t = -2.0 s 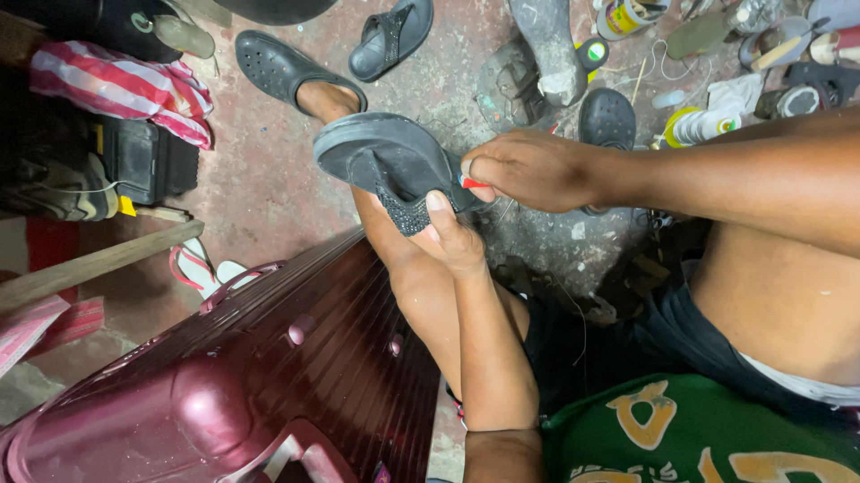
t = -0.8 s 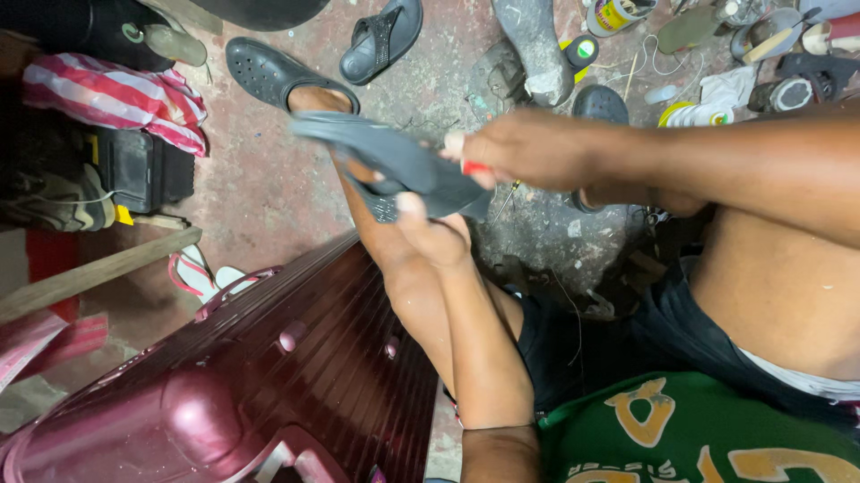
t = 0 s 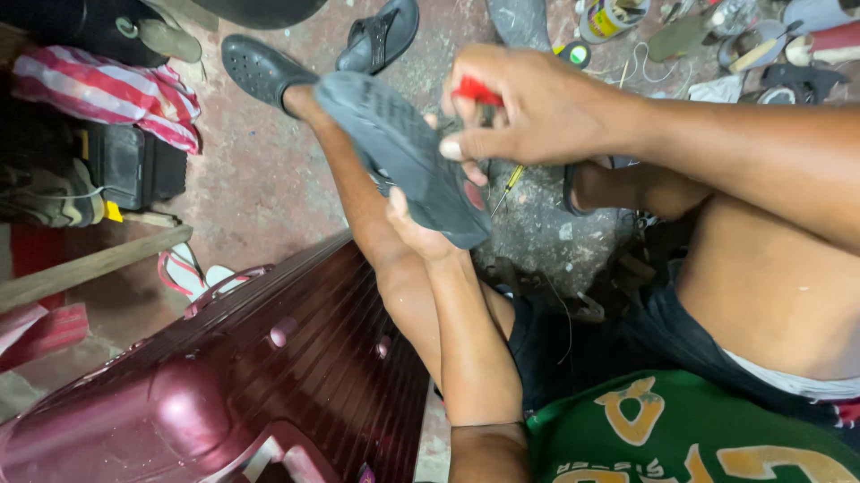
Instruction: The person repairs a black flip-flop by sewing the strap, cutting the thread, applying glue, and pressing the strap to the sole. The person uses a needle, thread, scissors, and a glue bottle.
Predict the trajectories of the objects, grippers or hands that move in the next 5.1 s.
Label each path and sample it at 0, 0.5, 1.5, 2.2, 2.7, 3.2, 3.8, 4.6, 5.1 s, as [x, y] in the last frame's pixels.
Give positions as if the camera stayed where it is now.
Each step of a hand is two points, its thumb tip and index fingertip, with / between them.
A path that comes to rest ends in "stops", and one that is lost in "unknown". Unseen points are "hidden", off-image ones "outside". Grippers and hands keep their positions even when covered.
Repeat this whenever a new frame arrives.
black flip-flop with studded strap: [403, 158] [462, 145] [475, 149] [471, 171] [486, 200] [480, 194] [551, 173] [548, 159] [556, 192]
small red cutting tool: [477, 91] [484, 58] [493, 80] [480, 117] [481, 114] [601, 136] [659, 146] [623, 152] [623, 152]
translucent glue bottle with nozzle: [655, 96] [655, 96] [655, 96] [655, 96] [655, 96] [655, 96] [655, 96] [643, 117] [634, 137]
left hand: [391, 182]/[430, 124] [450, 184]/[378, 129] [477, 155]/[460, 147] [409, 177]/[441, 143] [416, 157]/[466, 122] [432, 164]/[460, 147] [538, 143]/[518, 148] [564, 161]/[538, 135] [563, 206]/[511, 128]
right hand: [454, 157]/[462, 113] [465, 155]/[477, 76] [470, 135]/[480, 102] [464, 175]/[477, 136] [458, 151]/[467, 131] unknown

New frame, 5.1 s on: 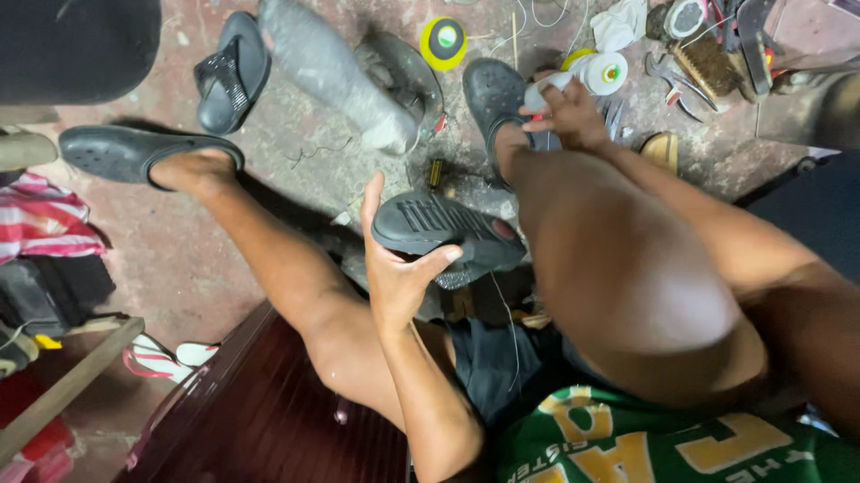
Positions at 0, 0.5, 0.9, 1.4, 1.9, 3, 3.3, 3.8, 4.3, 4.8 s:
black flip-flop with studded strap: [447, 235] [371, 249] [327, 284] [313, 303] [297, 331] [338, 297] [346, 292] [350, 308] [378, 331] [387, 326]
translucent glue bottle with nozzle: [543, 91] [463, 154] [308, 274] [335, 271] [343, 271] [350, 263] [353, 262] [331, 250] [343, 245] [367, 234]
left hand: [457, 251]/[378, 178] [350, 263]/[286, 228] [313, 308]/[249, 262] [313, 323]/[254, 281] [280, 353]/[204, 293] [328, 314]/[261, 272] [328, 314]/[270, 266] [305, 356]/[267, 258] [294, 348]/[309, 237] [321, 349]/[332, 231]

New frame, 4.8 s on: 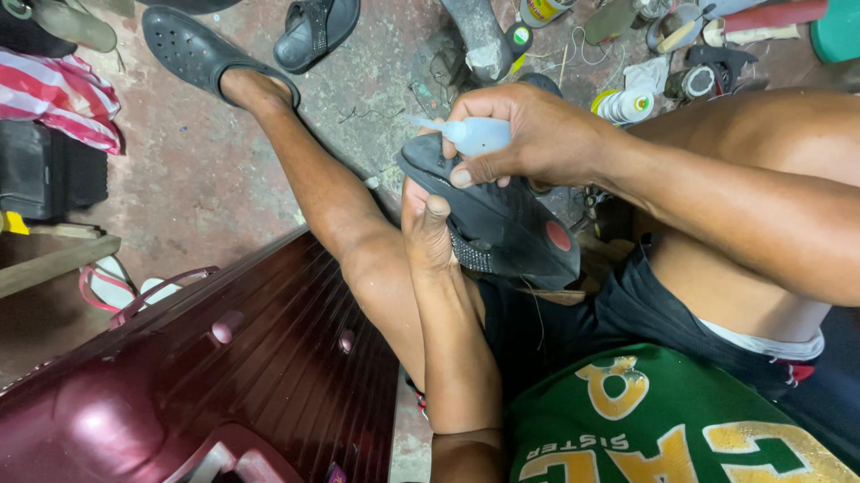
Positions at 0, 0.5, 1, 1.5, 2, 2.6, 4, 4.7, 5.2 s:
black flip-flop with studded strap: [489, 215] [489, 217] [490, 213] [487, 205] [489, 209] [485, 212] [480, 190] [442, 160] [445, 148]
translucent glue bottle with nozzle: [478, 134] [482, 135] [483, 133] [485, 130] [483, 130] [481, 140] [482, 129] [474, 128] [490, 96]
left hand: [436, 205]/[441, 127] [439, 205]/[445, 124] [453, 208]/[448, 114] [463, 207]/[443, 113] [454, 202]/[447, 115] [442, 205]/[439, 116] [419, 178]/[427, 112] [438, 165]/[398, 121] [430, 162]/[407, 149]
right hand: [453, 182]/[451, 158] [460, 181]/[461, 160] [460, 177]/[463, 161] [457, 172]/[467, 164] [450, 172]/[467, 159] [452, 183]/[467, 165] [447, 155]/[468, 155] [445, 150]/[461, 150] [466, 131]/[483, 112]

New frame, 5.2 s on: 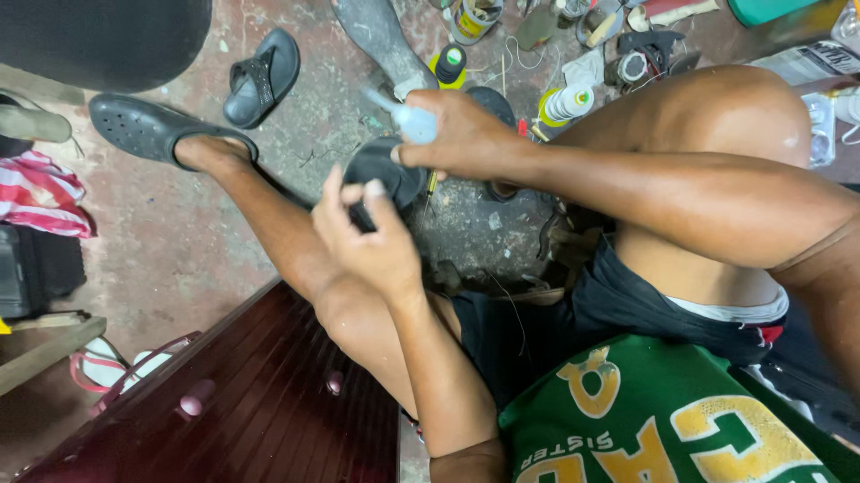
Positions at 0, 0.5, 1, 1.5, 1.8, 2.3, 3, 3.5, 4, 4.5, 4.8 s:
black flip-flop with studded strap: [383, 177] [358, 144] [343, 181] [315, 201] [312, 203] [312, 206] [317, 206] [318, 207] stops
translucent glue bottle with nozzle: [414, 122] [411, 119] [402, 155] [402, 157] [405, 156] [395, 156] [405, 157] [402, 168] [404, 155] stops
left hand: [371, 193]/[346, 186] [357, 187]/[408, 171] [338, 192]/[361, 169] [301, 202]/[326, 190] [297, 204]/[311, 185] [262, 203]/[269, 180] [263, 204]/[275, 182] [273, 205]/[287, 186] [301, 210]/[327, 191] [307, 213]/[319, 192] [308, 211]/[328, 191]
right hand: [397, 158]/[412, 137] [395, 150]/[403, 120] [383, 182]/[391, 155] [402, 187]/[384, 156] [410, 194]/[381, 148] [399, 161]/[384, 153] [408, 182]/[382, 151] [408, 191]/[380, 158] [408, 179]/[378, 142] stops

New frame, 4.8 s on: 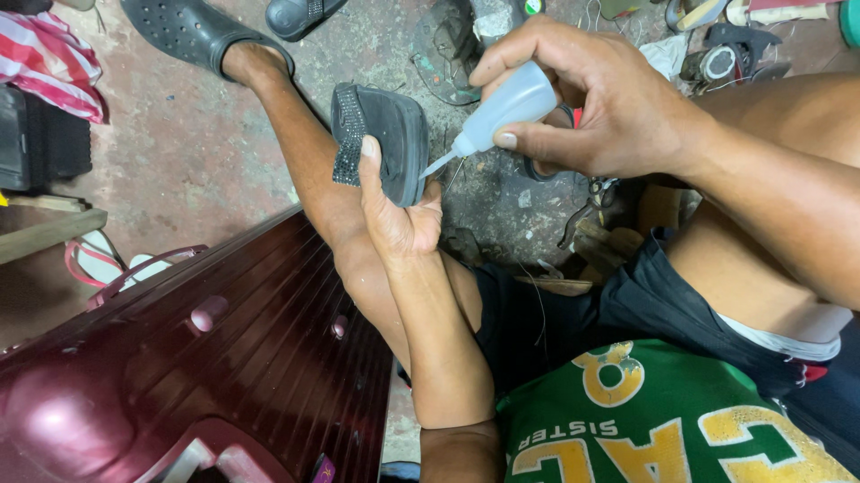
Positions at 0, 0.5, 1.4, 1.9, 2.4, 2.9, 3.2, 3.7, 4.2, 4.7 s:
black flip-flop with studded strap: [382, 142] [386, 144] [395, 143] [382, 156] [360, 151] [369, 148] [376, 142] [446, 145] [433, 170] [477, 166]
translucent glue bottle with nozzle: [509, 107] [517, 91] [530, 86] [535, 83] [491, 115] [479, 108] [488, 88] [508, 83] [506, 91] [492, 77]
left hand: [364, 145]/[388, 128] [350, 134]/[362, 111] [338, 132]/[342, 96] [358, 155]/[378, 119] [391, 177]/[355, 109] [409, 144]/[355, 113] [417, 144]/[409, 120] [456, 167]/[408, 144] [394, 150]/[382, 132] [424, 138]/[416, 111]
right hand: [504, 138]/[483, 77] [513, 123]/[493, 59] [525, 117]/[504, 46] [534, 108]/[508, 39] [486, 133]/[455, 90] [446, 146]/[451, 75] [461, 114]/[467, 61] [488, 121]/[496, 61] [476, 135]/[474, 82] [465, 125]/[462, 69]

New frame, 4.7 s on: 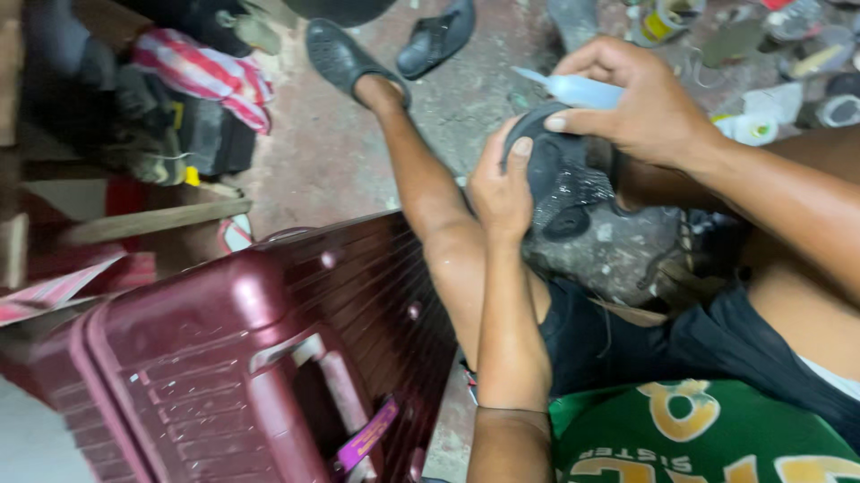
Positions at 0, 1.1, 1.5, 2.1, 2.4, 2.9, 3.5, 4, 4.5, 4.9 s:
black flip-flop with studded strap: [562, 168] [569, 190] [582, 193] [587, 203] [596, 207] [586, 198] [594, 207] [587, 187] [576, 179] [579, 168]
translucent glue bottle with nozzle: [585, 91] [575, 111] [580, 101] [589, 97] [587, 100] [583, 106] [580, 111] [587, 102] [594, 94] [606, 80]
left hand: [519, 141]/[516, 121] [535, 142]/[533, 124] [533, 138]/[539, 120] [534, 139]/[543, 132] [523, 135]/[536, 123] [531, 136]/[530, 124] [526, 137]/[518, 119] [533, 134]/[521, 111] [524, 133]/[522, 118] [531, 136]/[513, 112]
right hand: [556, 128]/[560, 84] [552, 139]/[553, 96] [554, 137]/[555, 98] [562, 121]/[560, 102] [559, 129]/[556, 107] [557, 139]/[554, 111] [553, 148]/[551, 112] [564, 136]/[564, 102] [568, 126]/[570, 91] [572, 115]/[578, 77]

